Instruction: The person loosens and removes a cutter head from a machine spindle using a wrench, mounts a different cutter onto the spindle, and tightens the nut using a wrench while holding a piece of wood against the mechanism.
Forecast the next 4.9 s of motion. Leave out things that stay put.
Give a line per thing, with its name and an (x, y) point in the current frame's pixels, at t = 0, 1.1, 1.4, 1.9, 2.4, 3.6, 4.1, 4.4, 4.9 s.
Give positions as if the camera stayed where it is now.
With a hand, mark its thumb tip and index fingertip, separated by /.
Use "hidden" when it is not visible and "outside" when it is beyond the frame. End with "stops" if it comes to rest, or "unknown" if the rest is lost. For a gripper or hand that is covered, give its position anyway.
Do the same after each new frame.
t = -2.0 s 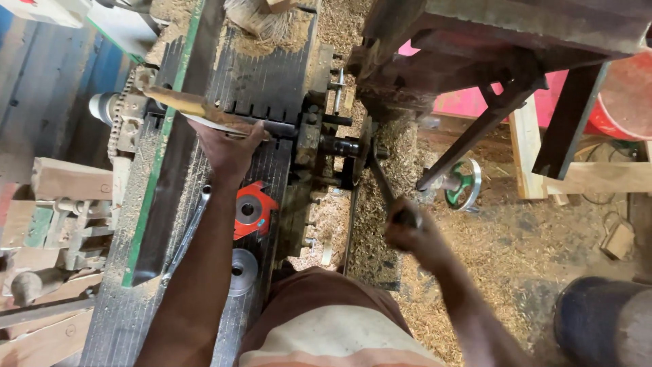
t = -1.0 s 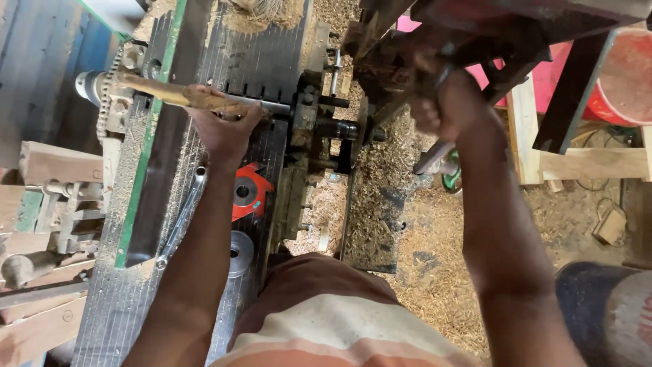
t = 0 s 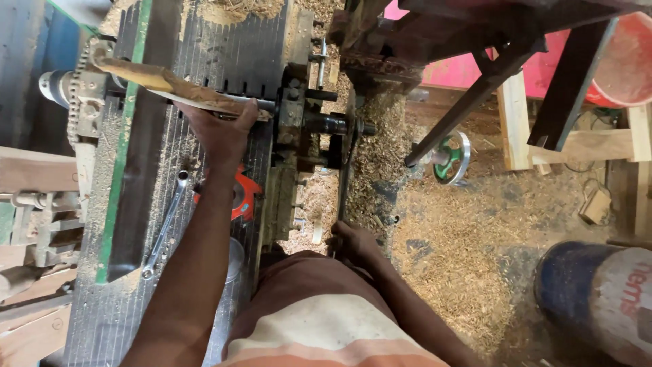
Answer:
yellow-faced wooden board: (178, 88) (186, 88) (186, 93) (185, 109) (181, 98) (185, 103) (183, 109) (173, 113) (175, 101)
large open-ended wrench: (344, 189) (360, 158) (346, 186) (392, 85) (364, 159) (377, 131) (348, 185) (395, 90) (380, 155)
left hand: (253, 103)/(186, 83) (251, 99)/(180, 78) (253, 103)/(188, 82) (248, 105)/(199, 90) (249, 102)/(205, 87) (246, 101)/(202, 90) (245, 104)/(196, 88) stops
right hand: (338, 225)/(334, 232) (363, 187)/(363, 187) (337, 235)/(332, 234) (407, 66)/(405, 75) (370, 199)/(369, 198) (389, 144)/(384, 150) (349, 218)/(344, 220) (416, 63)/(403, 87) (388, 180)/(386, 177)

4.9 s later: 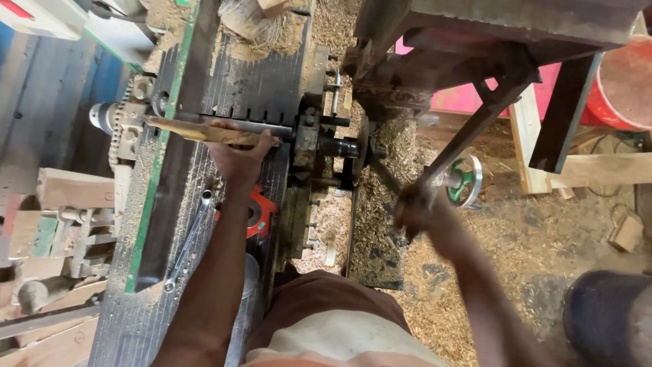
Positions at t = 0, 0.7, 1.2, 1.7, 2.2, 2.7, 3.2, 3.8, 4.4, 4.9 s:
yellow-faced wooden board: (209, 133) (189, 139) (209, 123) (209, 134) (205, 144) (204, 134) (205, 135) (208, 141) (207, 141) (201, 142)
large open-ended wrench: (392, 183) (396, 179) (401, 124) (365, 211) (393, 169) (387, 130) (360, 207) (407, 115) (371, 221) (396, 165)
left hand: (267, 134)/(227, 123) (257, 131)/(211, 121) (266, 132)/(227, 120) (267, 135)/(227, 124) (261, 137)/(214, 122) (264, 132)/(225, 120) (262, 133)/(220, 121) (263, 136)/(220, 124) (270, 139)/(227, 126) (259, 136)/(213, 123)
right hand: (399, 208)/(398, 205) (423, 196)/(410, 198) (412, 93)/(409, 102) (360, 255)/(363, 263) (406, 181)/(406, 191) (391, 112)/(391, 126) (351, 252)/(348, 258) (418, 83)/(412, 86) (369, 260)/(370, 259) (412, 177)/(412, 187)

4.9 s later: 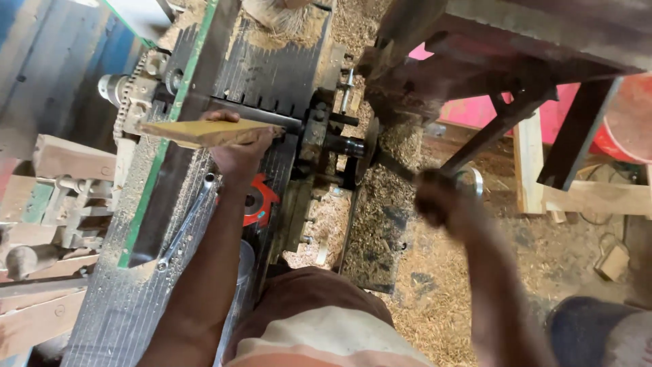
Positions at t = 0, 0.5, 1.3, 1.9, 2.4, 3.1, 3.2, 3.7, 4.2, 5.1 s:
yellow-faced wooden board: (210, 133) (210, 129) (206, 138) (223, 124) (220, 132) (215, 126) (214, 126) (207, 137) (222, 138) (213, 138)
large open-ended wrench: (403, 171) (395, 142) (401, 182) (386, 184) (367, 208) (396, 160) (381, 195) (372, 207) (408, 129) (399, 170)
left hand: (268, 131)/(223, 114) (270, 127)/(228, 111) (257, 135)/(219, 114) (278, 127)/(238, 111) (275, 128)/(231, 111) (273, 130)/(234, 116) stops
right hand: (419, 185)/(417, 195) (403, 131)/(403, 142) (422, 196)/(410, 200) (394, 204)/(391, 220) (360, 253)/(358, 244) (406, 163)/(405, 179) (385, 221)/(383, 229) (370, 253)/(368, 249) (418, 108)/(415, 118) (419, 179)/(413, 187)

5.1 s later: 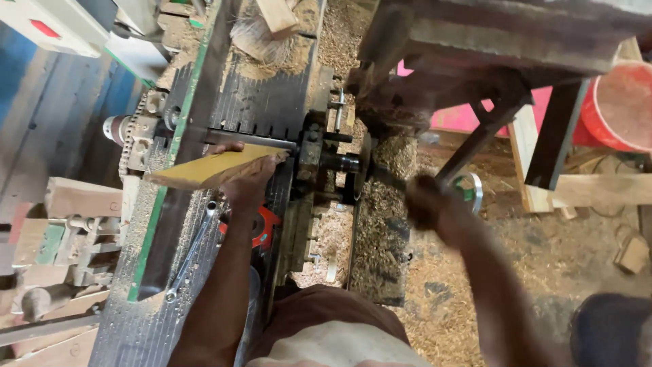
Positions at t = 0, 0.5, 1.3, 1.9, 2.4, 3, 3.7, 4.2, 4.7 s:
yellow-faced wooden board: (217, 166) (226, 156) (221, 166) (226, 158) (218, 176) (218, 155) (230, 156) (221, 146) (242, 135)
large open-ended wrench: (395, 182) (385, 190) (407, 145) (375, 226) (388, 199) (407, 158) (398, 165) (395, 173) (383, 196)
left hand: (270, 158)/(232, 145) (278, 155)/(244, 143) (272, 158)/(241, 150) (279, 154)/(241, 143) (271, 162)/(230, 152) (273, 153)/(234, 142) (276, 156)/(243, 143) (277, 153)/(223, 141) (269, 132)/(221, 118)
right hand: (415, 189)/(411, 197) (396, 200)/(397, 209) (423, 112)/(416, 133) (374, 258)/(372, 273) (397, 218)/(399, 215) (415, 131)/(419, 148) (446, 125)/(436, 144) (448, 123)/(443, 139) (436, 190)/(428, 198)

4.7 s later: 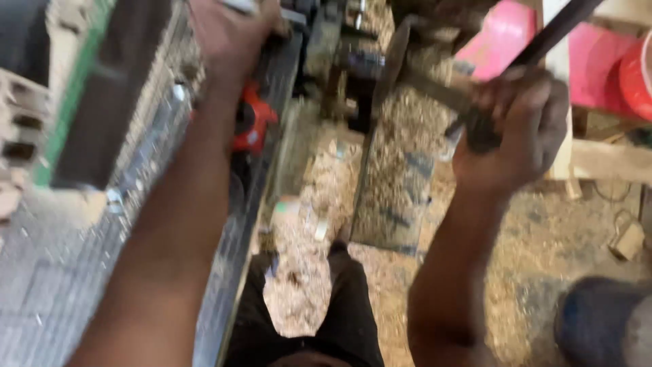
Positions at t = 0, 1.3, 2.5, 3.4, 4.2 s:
yellow-faced wooden board: (236, 4) outside (32, 346) (34, 350) (40, 336)
large open-ended wrench: (446, 97) (494, 93) (150, 327) stops
circular saw blade: (391, 67) (391, 67) (391, 67) (386, 91) (376, 99)
left hand: (275, 6)/outside outside (135, 340)/(94, 327) (32, 325)/(15, 319) (5, 305)/outside
right hand: (538, 94)/(516, 110) (527, 81)/(529, 75) (296, 150)/(308, 136) (437, 26)/(444, 21) (383, 159)/(381, 177)

